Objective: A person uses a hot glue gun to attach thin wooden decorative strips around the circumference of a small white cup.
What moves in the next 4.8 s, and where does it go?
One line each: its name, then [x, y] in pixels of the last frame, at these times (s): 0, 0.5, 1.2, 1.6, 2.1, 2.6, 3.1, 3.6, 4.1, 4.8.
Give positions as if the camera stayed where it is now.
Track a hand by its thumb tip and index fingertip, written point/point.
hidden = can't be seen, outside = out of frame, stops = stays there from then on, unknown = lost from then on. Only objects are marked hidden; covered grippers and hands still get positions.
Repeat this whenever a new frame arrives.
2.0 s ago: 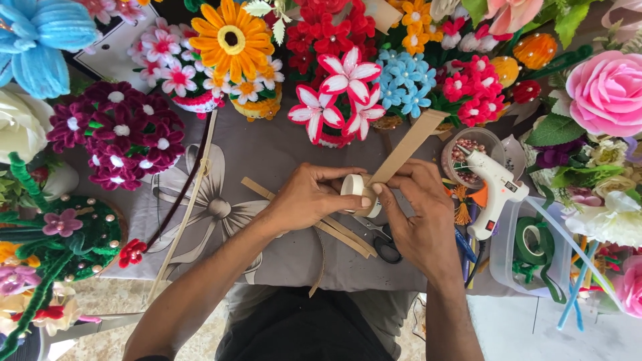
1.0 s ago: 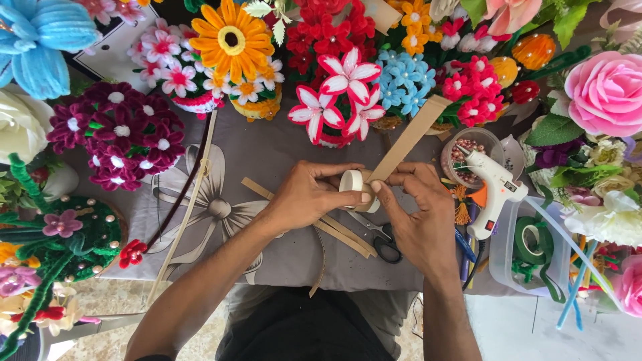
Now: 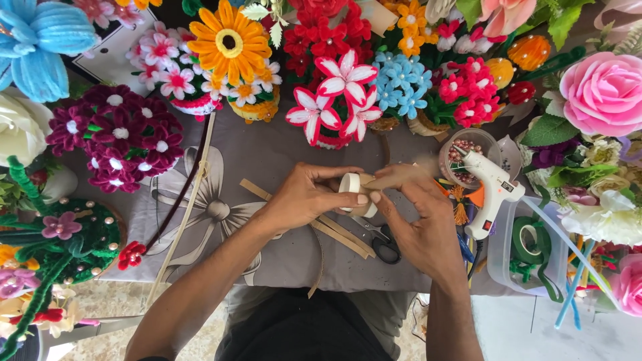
small white cup: [357, 195] [364, 199] [362, 203] [362, 207] [364, 202] [363, 206] [363, 202] [364, 202] [357, 197] [359, 202]
tan wooden strip: [393, 178] [394, 204] [394, 239] [397, 226] [406, 190] [408, 175] [407, 191] [410, 215] [392, 246] [419, 204]
left hand: [366, 204]/[361, 169] [368, 209]/[368, 174] [365, 225]/[370, 179] [367, 225]/[371, 184] [371, 225]/[372, 179] [370, 224]/[370, 188] [372, 216]/[373, 182] [373, 216]/[376, 181] [368, 206]/[371, 178] [370, 211]/[376, 182]
right hand: [375, 193]/[372, 185] [362, 224]/[376, 187] [366, 229]/[377, 195] [365, 236]/[377, 199] [362, 225]/[380, 185] [363, 232]/[381, 193] [361, 227]/[386, 185] [362, 226]/[384, 195] [359, 222]/[379, 195] [382, 212]/[378, 204]

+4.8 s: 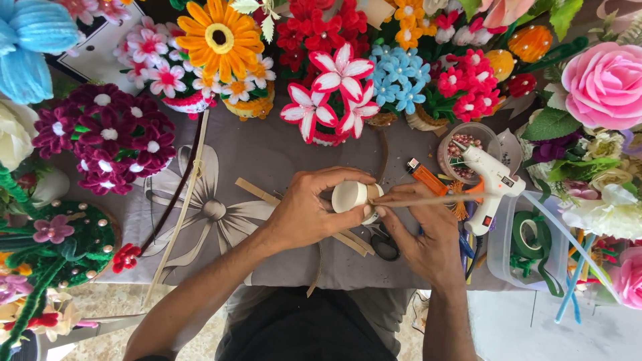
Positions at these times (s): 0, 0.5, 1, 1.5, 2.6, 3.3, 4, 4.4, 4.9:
small white cup: [355, 201] [354, 205] [359, 209] [354, 200] [353, 211] [352, 209] [350, 202] [334, 193] [337, 191]
tan wooden strip: [416, 202] [421, 187] [413, 206] [371, 200] [381, 281] [383, 279] [407, 188] [396, 166] [398, 162]
black-handled scissors: [381, 241] [381, 241] [381, 241] [381, 241] [381, 241] [381, 241] [379, 234] [400, 230] [407, 226]
left hand: [367, 210]/[373, 180] [364, 214]/[372, 186] [368, 217]/[377, 188] [360, 221]/[368, 180] [361, 236]/[377, 178] [359, 233]/[373, 181] [362, 218]/[364, 189] [348, 198]/[351, 180] [353, 199]/[356, 179]
right hand: [379, 210]/[375, 202] [381, 208]/[378, 205] [380, 215]/[378, 210] [382, 225]/[375, 216] [365, 222]/[368, 199] [375, 226]/[370, 202] [386, 251]/[393, 230] [406, 257]/[419, 235] [410, 253]/[423, 237]

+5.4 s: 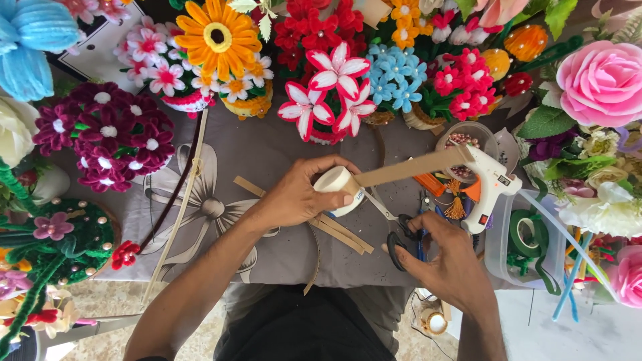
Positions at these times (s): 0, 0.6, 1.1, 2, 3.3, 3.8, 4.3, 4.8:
small white cup: [338, 191] [341, 195] [342, 198] [334, 206] [336, 199] [340, 185] [357, 193] [373, 195]
tan wooden strip: [403, 169] [407, 172] [402, 167] [334, 207] [332, 199] [335, 182] [357, 186] [380, 196]
black-handled scissors: [394, 222] [384, 221] [385, 223] [373, 218] [379, 219] stops
short tan wooden strip offcut: hidden hidden hidden [417, 136] [432, 177] outside [461, 304] [461, 304]
left hand: [353, 199]/[357, 179] [356, 204]/[367, 183] [354, 207]/[366, 185] [340, 211]/[353, 197] [341, 189]/[353, 183] [338, 172]/[351, 164] [356, 201]/[368, 158] [372, 225]/[380, 173]
right hand: [396, 247]/[409, 237] [386, 243]/[401, 242] [390, 246]/[403, 245] [375, 236]/[391, 224] [459, 200]/[459, 191] outside [477, 286]/[475, 292] [427, 317]/[428, 320]

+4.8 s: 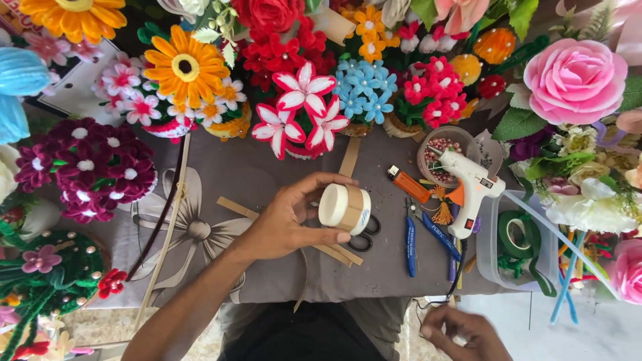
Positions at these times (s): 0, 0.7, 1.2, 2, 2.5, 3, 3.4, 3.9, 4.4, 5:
small white cup: [345, 209] [345, 207] [342, 204] [344, 217] [330, 216] [330, 202] [331, 205] [327, 194] stops
tan wooden strip: [352, 210] [362, 210] [361, 211] [351, 215] [329, 210] [329, 200] [335, 207] [332, 197] stops
white hot glue gun: [472, 183] [472, 183] [472, 183] [472, 183] [470, 182] [485, 193] [522, 241] [443, 237] [407, 243] [401, 235]
left hand: [345, 239]/[351, 186] [336, 237]/[343, 180] [336, 232]/[341, 179] [341, 237]/[350, 199] [321, 223]/[343, 206] [317, 215]/[334, 185] [320, 211]/[340, 185] [314, 197]/[331, 174] [317, 194]/[336, 177] [320, 194]/[330, 168]
right hand: [421, 326]/[423, 329] [354, 229]/[369, 197] [353, 225]/[366, 192] [385, 217]/[381, 195] [443, 202]/[471, 214] [453, 213]/[476, 222] [471, 238]/[467, 236] [418, 255]/[418, 233] [392, 260]/[394, 236] [386, 248]/[392, 238]

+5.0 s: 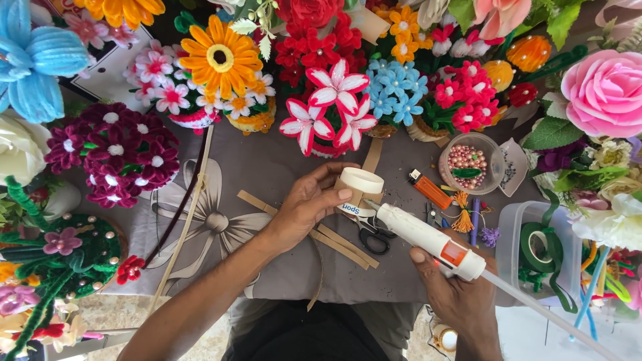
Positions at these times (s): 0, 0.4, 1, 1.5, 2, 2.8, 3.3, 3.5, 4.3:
white hot glue gun: [429, 241] [428, 239] [426, 236] [425, 236] [424, 237] [414, 236] [418, 234] [423, 234] [429, 231]
left hand: [347, 193]/[356, 169] [348, 193]/[354, 166] [360, 220]/[357, 175] [356, 217]/[356, 182] [350, 213]/[361, 184] [346, 212]/[359, 182] [342, 210]/[355, 180] stops
right hand: [413, 253]/[418, 243] [414, 251]/[420, 247] [411, 249]/[420, 248] [411, 250]/[419, 239] [410, 251]/[418, 238] [399, 248]/[411, 248] [404, 248]/[418, 244] [409, 248]/[423, 251] [418, 243]/[421, 239]

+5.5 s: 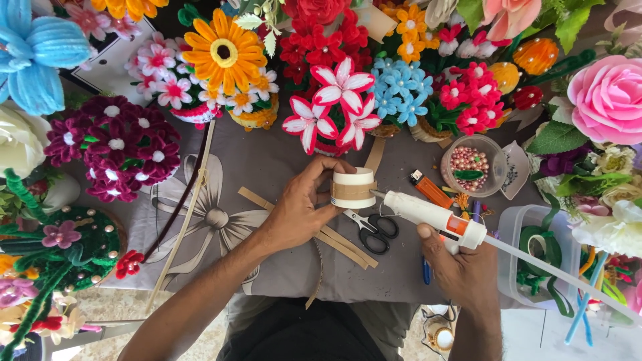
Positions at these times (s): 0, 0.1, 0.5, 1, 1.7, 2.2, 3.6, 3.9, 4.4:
small white cup: [353, 189] [353, 188] [351, 185] [350, 185] [350, 185] [350, 186] [357, 204] [359, 205] [354, 198]
tan wooden strip: [353, 191] [353, 191] [351, 188] [350, 188] [350, 188] [350, 189] [358, 204] [359, 205] [355, 197]
white hot glue gun: [434, 220] [435, 219] [436, 216] [436, 213] [436, 212] [434, 211] [504, 199] stops
left hand: [347, 206]/[346, 175] [347, 205]/[349, 173] [349, 204]/[348, 171] [348, 204]/[343, 173] [350, 203]/[342, 173] [350, 204]/[342, 175] [354, 226]/[352, 188] [354, 225]/[352, 190] [352, 220]/[347, 182]
right hand: [423, 229]/[424, 249] [423, 228]/[425, 249] [424, 224]/[427, 245] [425, 222]/[424, 229] [426, 221]/[422, 218] [423, 218]/[421, 223] [497, 195]/[471, 208] [496, 188]/[471, 209] [483, 213]/[510, 255]

